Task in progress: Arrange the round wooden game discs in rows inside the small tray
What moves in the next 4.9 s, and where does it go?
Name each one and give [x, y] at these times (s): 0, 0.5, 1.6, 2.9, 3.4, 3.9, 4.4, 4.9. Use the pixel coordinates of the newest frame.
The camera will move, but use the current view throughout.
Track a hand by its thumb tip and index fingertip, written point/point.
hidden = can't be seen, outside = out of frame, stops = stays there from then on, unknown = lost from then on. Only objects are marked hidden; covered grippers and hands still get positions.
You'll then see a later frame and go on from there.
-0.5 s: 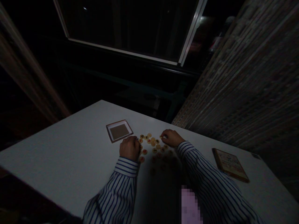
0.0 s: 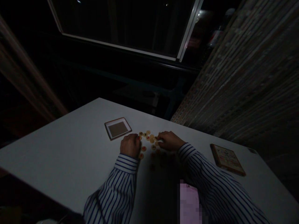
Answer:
left hand: [138, 138]/[138, 136] [140, 139]/[141, 137] [150, 143]/[151, 138] [144, 139]/[142, 135] [148, 142]/[144, 138] [148, 143]/[143, 138] [141, 137]/[140, 132] [123, 133]/[122, 127]
right hand: [160, 144]/[158, 141] [158, 147]/[157, 143] [157, 140]/[158, 139] [160, 137]/[159, 138] [161, 138]/[160, 138] [159, 137]/[157, 136] [149, 133]/[147, 130] [149, 134]/[146, 131]

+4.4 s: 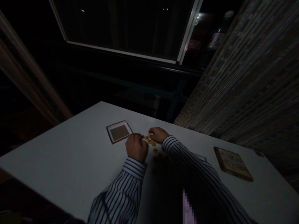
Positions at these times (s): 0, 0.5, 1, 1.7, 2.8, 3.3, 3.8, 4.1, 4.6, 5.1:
round wooden disc with red character: hidden [150, 133] [154, 128] [157, 128] [162, 131] hidden hidden hidden hidden hidden
left hand: [142, 140]/[141, 135] [124, 136]/[123, 131] [126, 136]/[125, 131] [121, 135]/[121, 131] [122, 136]/[121, 133] stops
right hand: [151, 136]/[149, 133] [150, 137]/[147, 134] [155, 127]/[153, 125] [159, 127]/[155, 125] [162, 130]/[163, 130] [158, 133]/[160, 134] [155, 133]/[155, 133] [154, 133]/[154, 133] [155, 134]/[154, 134] [156, 138]/[153, 138]

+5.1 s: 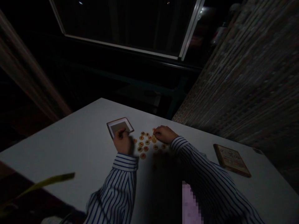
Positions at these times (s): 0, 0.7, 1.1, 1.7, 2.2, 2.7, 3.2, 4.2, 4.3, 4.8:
round wooden disc with red character: hidden hidden [153, 133] [153, 131] [150, 132] [152, 133] [165, 137] hidden hidden hidden
right hand: [156, 135]/[154, 135] [156, 137]/[153, 137] [155, 138]/[152, 136] [153, 132]/[152, 132] [151, 131]/[149, 132] [153, 134]/[151, 132] [166, 137]/[165, 136] [153, 143]/[153, 141] [154, 143]/[153, 141] [156, 135]/[155, 135]

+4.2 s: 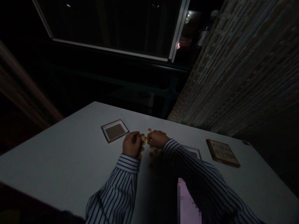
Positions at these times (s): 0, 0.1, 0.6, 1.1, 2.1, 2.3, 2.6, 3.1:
round wooden disc with red character: [149, 138] [148, 138] [149, 135] [147, 137] [147, 139] [148, 140] [148, 140] [162, 140]
left hand: [139, 136]/[139, 133] [138, 136]/[139, 133] [146, 140]/[146, 134] [149, 140]/[148, 135] [150, 142]/[147, 137] [151, 143]/[148, 138] [152, 143]/[148, 139] [166, 143]/[162, 140]
right hand: [149, 142]/[148, 141] [149, 143]/[148, 141] [150, 135]/[149, 135] [148, 135]/[148, 135] [191, 140]/[187, 138] [194, 144]/[189, 140] [196, 147]/[191, 142] [201, 152]/[193, 145]

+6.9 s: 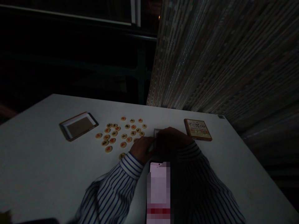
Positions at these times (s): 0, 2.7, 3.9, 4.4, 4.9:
left hand: [154, 150]/[156, 139] [155, 150]/[155, 140] [157, 157]/[162, 148] [158, 159]/[162, 149] unknown

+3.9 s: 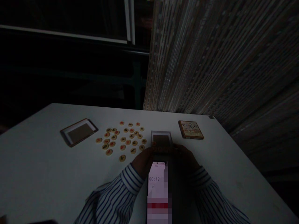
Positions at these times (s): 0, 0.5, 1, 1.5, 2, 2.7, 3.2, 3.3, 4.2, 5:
right hand: [174, 149]/[171, 144] [174, 150]/[171, 146] [176, 149]/[174, 144] [174, 147]/[171, 143] [150, 141]/[148, 140] [142, 140]/[140, 138] stops

